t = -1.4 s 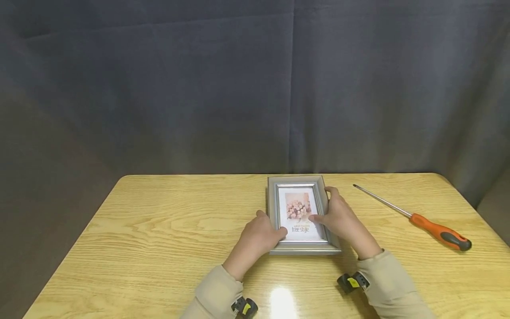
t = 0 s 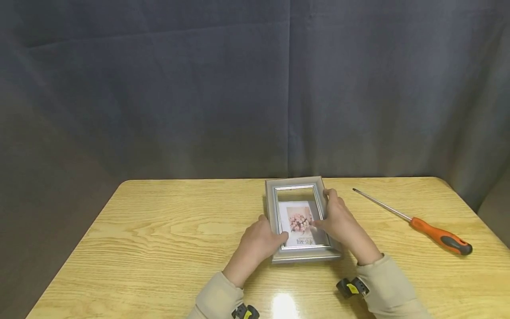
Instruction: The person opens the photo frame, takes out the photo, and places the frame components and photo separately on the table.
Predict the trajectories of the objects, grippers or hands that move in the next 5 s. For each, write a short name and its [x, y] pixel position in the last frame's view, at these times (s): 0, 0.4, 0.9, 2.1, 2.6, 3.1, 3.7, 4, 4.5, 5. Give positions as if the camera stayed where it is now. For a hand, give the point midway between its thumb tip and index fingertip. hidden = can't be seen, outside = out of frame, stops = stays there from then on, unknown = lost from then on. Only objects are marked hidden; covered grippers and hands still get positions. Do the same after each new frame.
silver picture frame: [300, 219] [289, 213] [265, 200] [215, 214] [215, 215] [214, 221] stops
left hand: [274, 222] [262, 216] [238, 201] [194, 219] [196, 224] [197, 232] [219, 207] [247, 214] [270, 225] [255, 219]
right hand: [316, 203] [308, 198] [295, 189] [302, 186] [298, 204] [295, 224] [302, 226] [310, 226] [309, 226] [286, 236]

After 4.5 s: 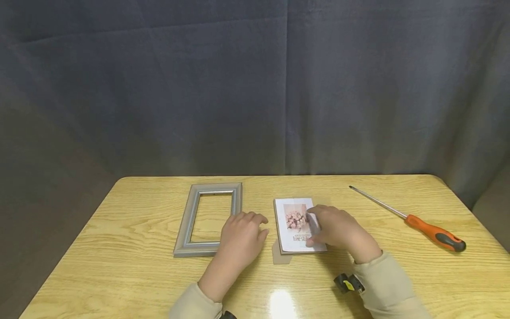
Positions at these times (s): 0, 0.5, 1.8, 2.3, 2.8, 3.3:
flower photo print: [299, 225] [298, 221] [286, 229] [303, 213] [309, 203] [297, 213]
left hand: [267, 223] [252, 216] [246, 212] stops
right hand: [306, 223] [284, 233] [292, 223] [319, 195] [317, 196] [299, 229]

